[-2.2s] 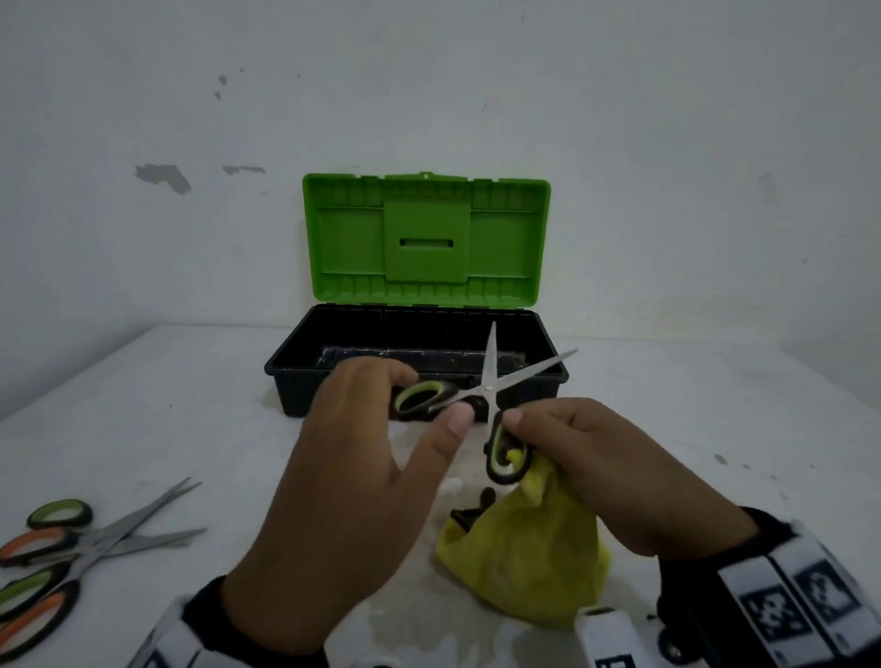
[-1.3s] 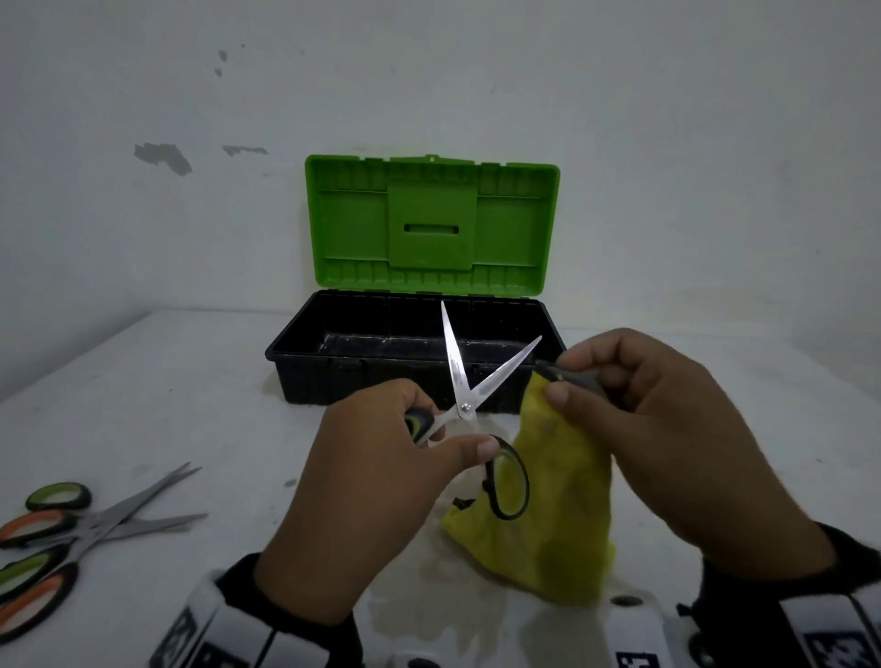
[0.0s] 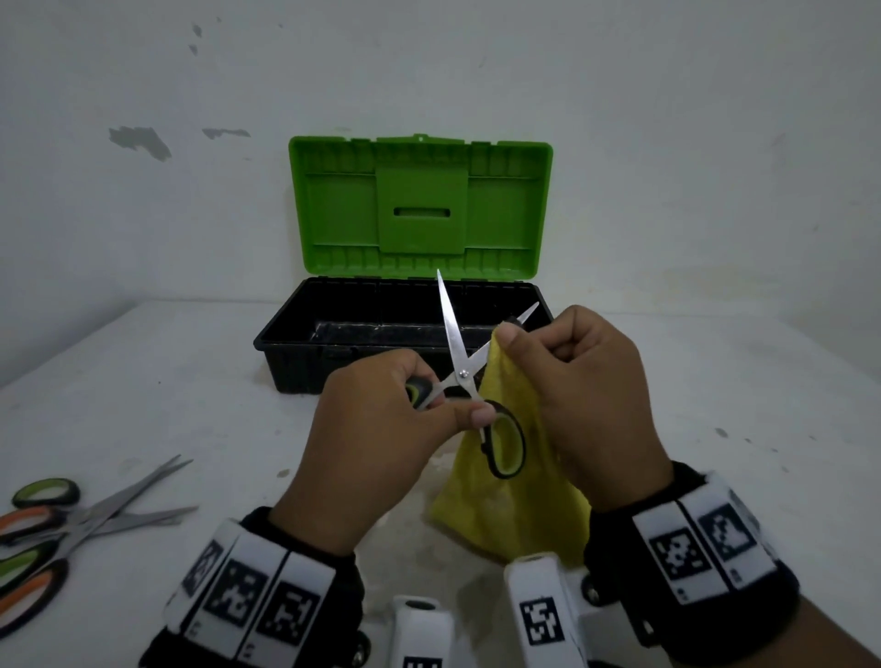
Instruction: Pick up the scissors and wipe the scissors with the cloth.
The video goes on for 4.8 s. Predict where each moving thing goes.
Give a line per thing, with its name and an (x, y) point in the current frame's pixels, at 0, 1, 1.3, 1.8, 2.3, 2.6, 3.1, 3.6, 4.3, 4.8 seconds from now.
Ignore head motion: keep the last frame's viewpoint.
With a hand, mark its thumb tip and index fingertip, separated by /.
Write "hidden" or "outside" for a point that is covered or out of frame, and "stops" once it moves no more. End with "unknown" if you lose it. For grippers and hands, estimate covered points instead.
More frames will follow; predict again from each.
small green-and-black scissors: (464, 375) (440, 378) (449, 371) (469, 371) (471, 390) (478, 389) (475, 389) (473, 389) (469, 385) (466, 386)
yellow cloth: (512, 475) (533, 439) (505, 496) (501, 497) (530, 448) (518, 512) stops
left hand: (501, 408)/(441, 409) (476, 411)/(415, 418) (486, 400)/(424, 406) (508, 404)/(449, 413) (511, 424)/(454, 425) (515, 421)/(456, 420) (515, 426)/(455, 418) (517, 430)/(452, 427) (512, 427)/(448, 421) (507, 430)/(444, 424)
right hand: (507, 325)/(533, 360) (567, 289)/(580, 321) (499, 357)/(503, 345) (500, 343)/(511, 370) (550, 296)/(559, 327) (500, 354)/(518, 375) (490, 360)/(511, 378) (493, 367)/(519, 389) (487, 363)/(514, 385) (493, 361)/(516, 383)

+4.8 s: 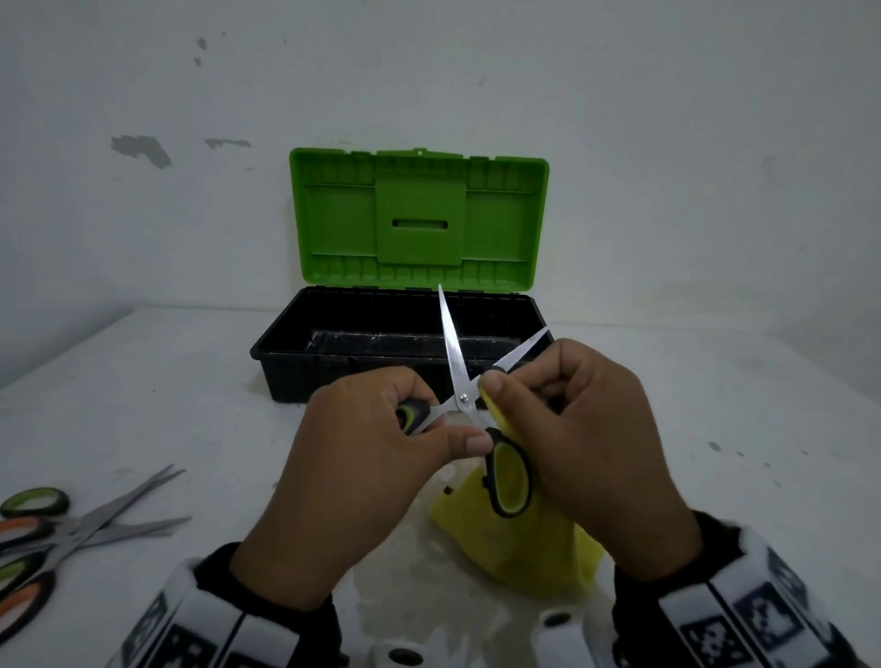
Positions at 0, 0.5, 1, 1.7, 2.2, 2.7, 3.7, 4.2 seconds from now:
small green-and-black scissors: (464, 399) (468, 396) (461, 406) (461, 410) (454, 418) (467, 436) (449, 395) (442, 389)
yellow cloth: (515, 526) (536, 491) (543, 494) (553, 483) (577, 500) (543, 505) (497, 519) (496, 498)
left hand: (504, 443)/(442, 436) (509, 440)/(446, 434) (499, 451)/(438, 442) (500, 455)/(436, 452) (423, 418)/(427, 413) (428, 390)/(440, 406) (410, 333)/(421, 353) (404, 327)/(412, 350)
right hand: (490, 374)/(513, 396) (523, 338)/(539, 363) (529, 344)/(545, 369) (566, 317)/(579, 350) (628, 371)/(615, 387) (560, 394)/(562, 367) (464, 380)/(486, 388) (482, 344)/(501, 370)

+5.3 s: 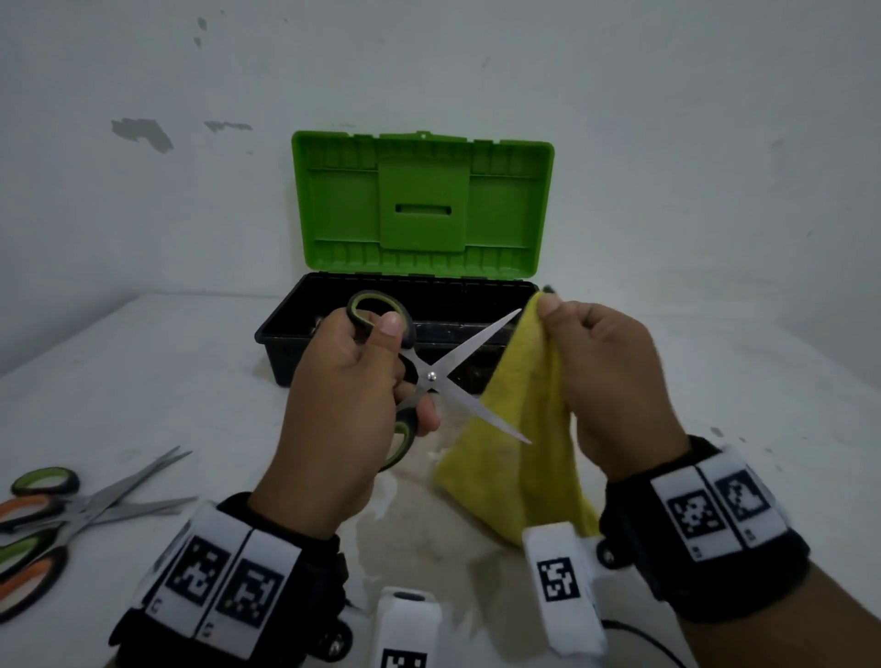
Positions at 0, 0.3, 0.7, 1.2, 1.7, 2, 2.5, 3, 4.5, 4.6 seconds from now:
small green-and-black scissors: (431, 377) (430, 372) (439, 385) (440, 390) (429, 397) (448, 398) (429, 394) (431, 392) (421, 399) (410, 401)
yellow cloth: (518, 441) (500, 465) (496, 484) (510, 463) (539, 455) (513, 498) (506, 483) (485, 501) (512, 477) (530, 465)
left hand: (389, 312)/(404, 338) (386, 312)/(403, 336) (394, 322)/(416, 345) (401, 331)/(422, 357) (392, 333)/(409, 356) (416, 327)/(424, 352) (397, 329)/(408, 353) (408, 326)/(420, 351) (396, 327)/(399, 352) (379, 326)/(390, 349)
right hand: (545, 286)/(537, 336) (497, 334)/(511, 359) (467, 356)/(495, 383) (506, 332)/(513, 359) (555, 306)/(553, 338) (463, 380)/(495, 393) (493, 341)/(506, 355) (439, 374)/(471, 395) (513, 360)/(497, 349) (553, 348)/(553, 345)

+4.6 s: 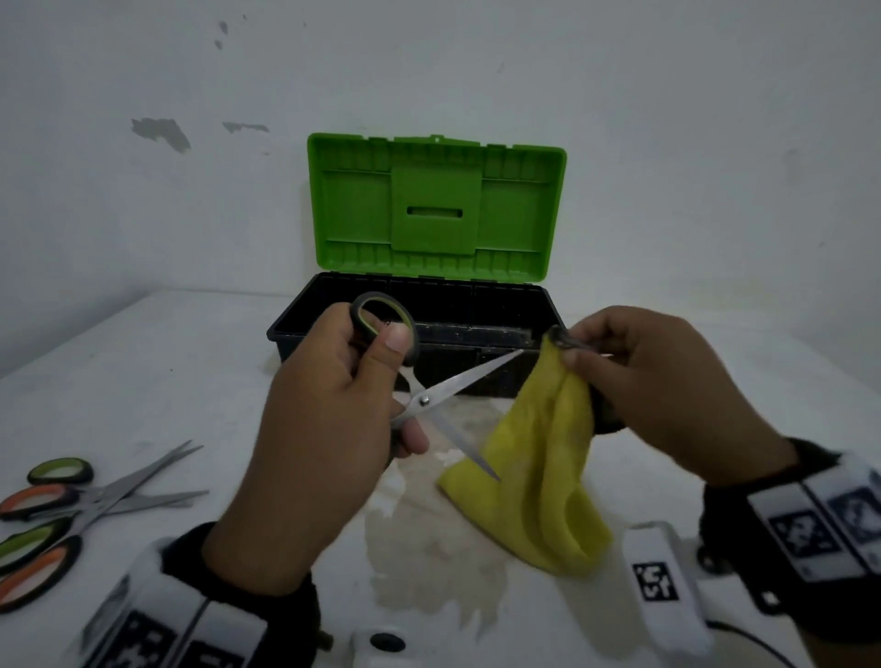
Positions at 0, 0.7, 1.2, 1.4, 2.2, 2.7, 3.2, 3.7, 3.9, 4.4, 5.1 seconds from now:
small green-and-black scissors: (424, 401) (437, 415) (457, 394) (458, 386) (445, 393) (445, 361) (433, 371) (440, 371) (419, 366) (388, 336) (446, 356)
yellow cloth: (540, 468) (487, 471) (481, 484) (485, 480) (520, 473) (508, 446) (467, 473) (470, 470) (478, 462) (502, 502) (496, 508)
left hand: (395, 325)/(405, 349) (425, 341)/(435, 363) (467, 321)/(461, 340) (452, 313)/(451, 330) (421, 314)/(426, 338) (389, 306)/(414, 329) (377, 315)/(404, 326) (381, 315)/(406, 319) (356, 314)/(382, 314) (330, 309)/(350, 313) (401, 362)/(409, 366)
right hand: (565, 352)/(564, 349) (503, 372)/(502, 401) (463, 395)/(467, 386) (475, 387)/(474, 384) (529, 383)/(542, 398) (517, 307)/(509, 340) (439, 378)/(464, 374) (449, 377)/(474, 378) (471, 380)/(493, 382) (519, 437)/(524, 433) (474, 403)/(474, 437)

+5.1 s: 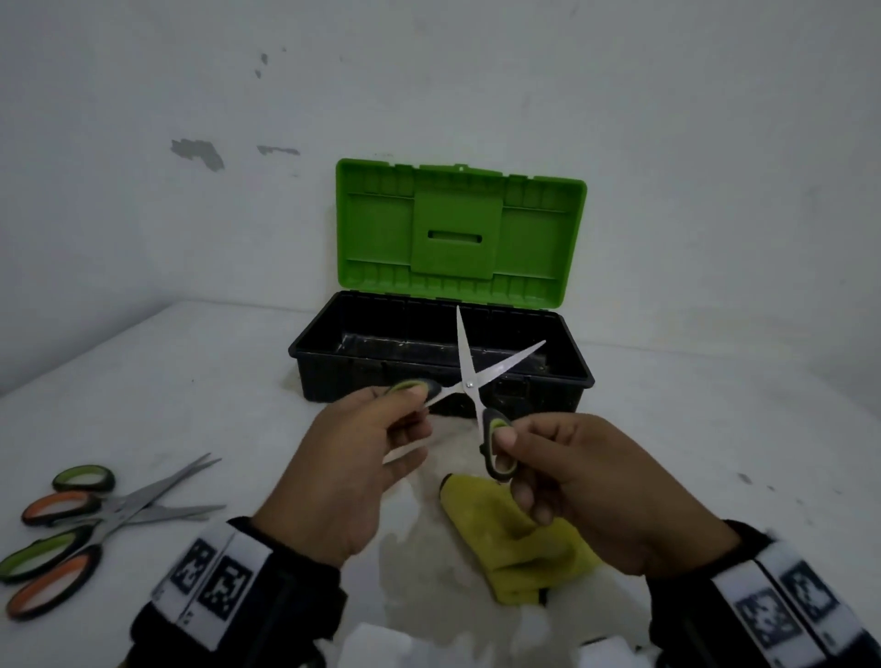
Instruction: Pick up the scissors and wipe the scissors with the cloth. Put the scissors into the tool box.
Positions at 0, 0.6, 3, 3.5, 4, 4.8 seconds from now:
small green-and-black scissors: (469, 384) (460, 379) hidden hidden hidden (387, 351)
left hand: (424, 388)/(431, 392) (449, 414)/(446, 394) unknown
right hand: (496, 433)/(495, 467) (479, 427)/(483, 453) unknown

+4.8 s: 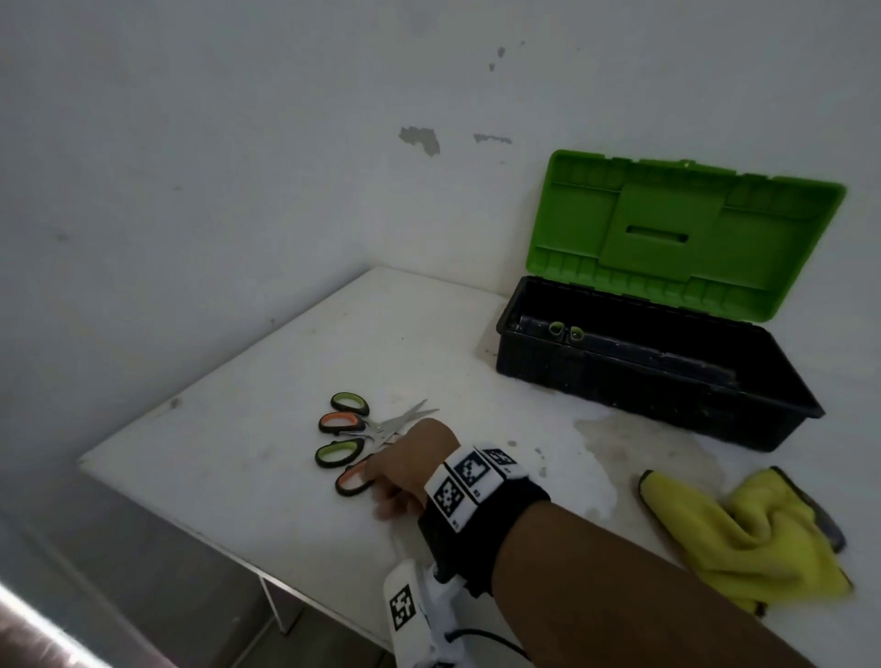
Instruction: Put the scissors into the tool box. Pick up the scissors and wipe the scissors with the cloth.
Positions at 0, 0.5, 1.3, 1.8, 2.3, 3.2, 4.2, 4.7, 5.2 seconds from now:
yellow cloth: (743, 537) (743, 537) (743, 537) (735, 544) (731, 548) (749, 557) (768, 571) (764, 548) (767, 561)
orange-and-black scissors: hidden hidden (693, 500) (728, 476) (718, 453) (743, 475) (759, 482) stops

